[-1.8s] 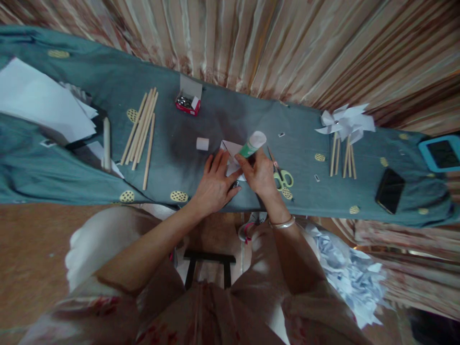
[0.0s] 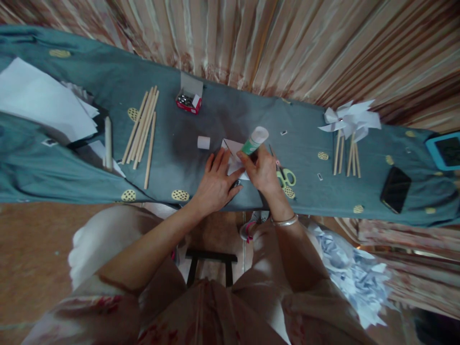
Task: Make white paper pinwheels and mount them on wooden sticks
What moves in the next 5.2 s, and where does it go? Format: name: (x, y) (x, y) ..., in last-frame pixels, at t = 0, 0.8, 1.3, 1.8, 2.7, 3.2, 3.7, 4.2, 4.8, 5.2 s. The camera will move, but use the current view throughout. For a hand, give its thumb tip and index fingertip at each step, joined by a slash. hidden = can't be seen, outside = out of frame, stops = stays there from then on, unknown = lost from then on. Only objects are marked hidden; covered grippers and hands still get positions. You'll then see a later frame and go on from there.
green and white glue stick: (254, 142) (247, 143) (292, 148) (282, 150) (273, 151) (271, 151) (263, 154) (217, 134) (210, 140) (210, 140)
white glue stick cap: (203, 143) (203, 143) (203, 143) (205, 144) (239, 154) (240, 154) (239, 160) (195, 142) (191, 148) (191, 148)
left hand: (242, 186)/(245, 171) (240, 187)/(243, 173) (238, 177)/(239, 159) (204, 150)/(209, 137) (237, 162)/(240, 146) (239, 162)/(240, 147) (240, 165)/(241, 152) (208, 144)/(205, 134) (235, 179)/(238, 174) (235, 177)/(237, 177)
right hand: (239, 152)/(245, 151) (231, 152)/(239, 150) (282, 141)/(275, 152) (274, 143)/(268, 151) (269, 140)/(266, 151) (269, 141)/(262, 151) (260, 150)/(253, 155) (252, 161)/(248, 159) (255, 171)/(243, 167) (253, 178)/(245, 169)

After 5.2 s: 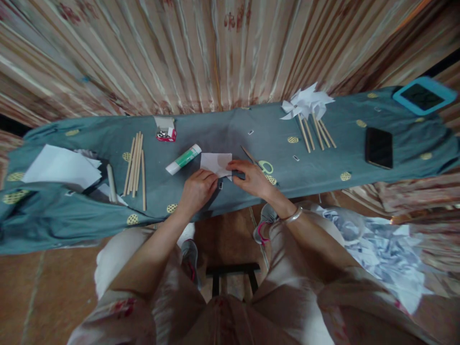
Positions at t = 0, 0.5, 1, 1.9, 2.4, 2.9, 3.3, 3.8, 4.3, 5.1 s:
white paper square pinwheel: (216, 166) (223, 176) (223, 176) (223, 176) (222, 174) (222, 174) (224, 175) (219, 177) (217, 177) (221, 178)
left hand: (216, 182)/(220, 182) (224, 191)/(228, 189) (227, 192)/(230, 190) (226, 190)/(230, 188) (225, 190)/(230, 188) (225, 190)/(229, 187) (221, 187)/(226, 185) (222, 190)/(222, 186) (224, 192)/(224, 192) (226, 197)/(229, 189)
right hand: (233, 178)/(224, 172) (231, 183)/(229, 185) (230, 181)/(228, 183) (231, 180)/(227, 181) (234, 182)/(222, 184) (232, 181)/(221, 179) (239, 170)/(230, 163) (239, 176)/(229, 175) (240, 180)/(229, 179) (231, 186)/(229, 187)

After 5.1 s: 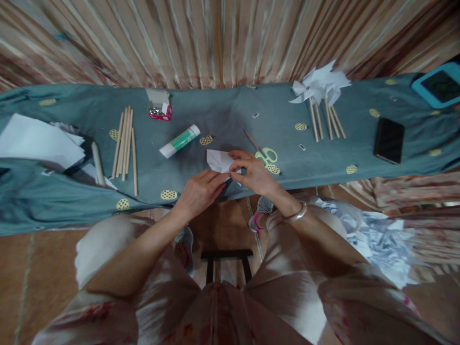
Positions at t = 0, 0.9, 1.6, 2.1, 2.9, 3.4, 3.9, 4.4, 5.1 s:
left hand: (224, 184)/(229, 176) (225, 185)/(227, 181) (224, 183)/(228, 181) (224, 183)/(228, 182) (220, 183)/(227, 181) (217, 182)/(226, 182) (217, 184)/(226, 180) (219, 182)/(226, 179) (211, 177)/(219, 174)
right hand: (230, 173)/(228, 174) (229, 174)/(228, 175) (229, 174)/(223, 173) (232, 176)/(219, 173) (229, 176)/(216, 173) (227, 174)/(214, 172) (226, 175)/(214, 171) (232, 162)/(223, 149) (234, 159)/(225, 153)

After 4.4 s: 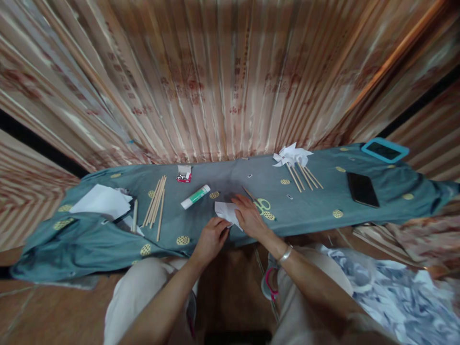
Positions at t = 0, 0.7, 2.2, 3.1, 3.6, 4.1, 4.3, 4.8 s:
right hand: (237, 211)/(229, 201) (238, 208)/(231, 204) (237, 216)/(231, 213) (234, 222)/(232, 225) stops

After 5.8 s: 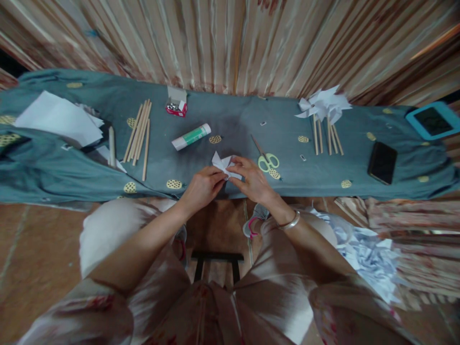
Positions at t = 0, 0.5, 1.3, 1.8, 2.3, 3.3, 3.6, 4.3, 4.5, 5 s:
left hand: (224, 180)/(229, 177) (225, 180)/(229, 177) (225, 182)/(229, 180) (216, 172)/(221, 173) (231, 188)/(230, 183) stops
right hand: (229, 178)/(224, 171) (235, 178)/(222, 172) (241, 173)/(228, 167) (241, 168)/(237, 159) (240, 171)/(237, 167) (248, 177)/(239, 177) (238, 179)/(236, 175) (232, 175)/(230, 177) (231, 174)/(230, 176) (233, 175)/(231, 171)

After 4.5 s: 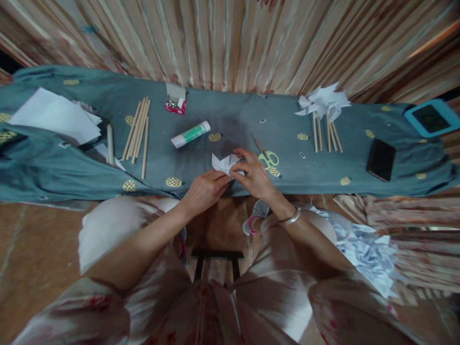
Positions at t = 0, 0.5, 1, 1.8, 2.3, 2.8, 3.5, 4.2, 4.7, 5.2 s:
left hand: (227, 184)/(232, 180) (228, 184)/(232, 182) (228, 185)/(231, 183) (228, 185)/(232, 182) (227, 184)/(231, 181) (228, 184)/(231, 180) (227, 179)/(234, 164) (226, 173)/(235, 161) (224, 173)/(236, 160) (222, 173)/(235, 156)
right hand: (231, 172)/(229, 174) (233, 173)/(230, 169) (233, 177)/(231, 178) (233, 178)/(230, 179) (233, 178)/(230, 178) (233, 178)/(230, 178) (248, 163)/(245, 166) (242, 151)/(237, 153) (245, 163)/(239, 164) (240, 163)/(236, 169)

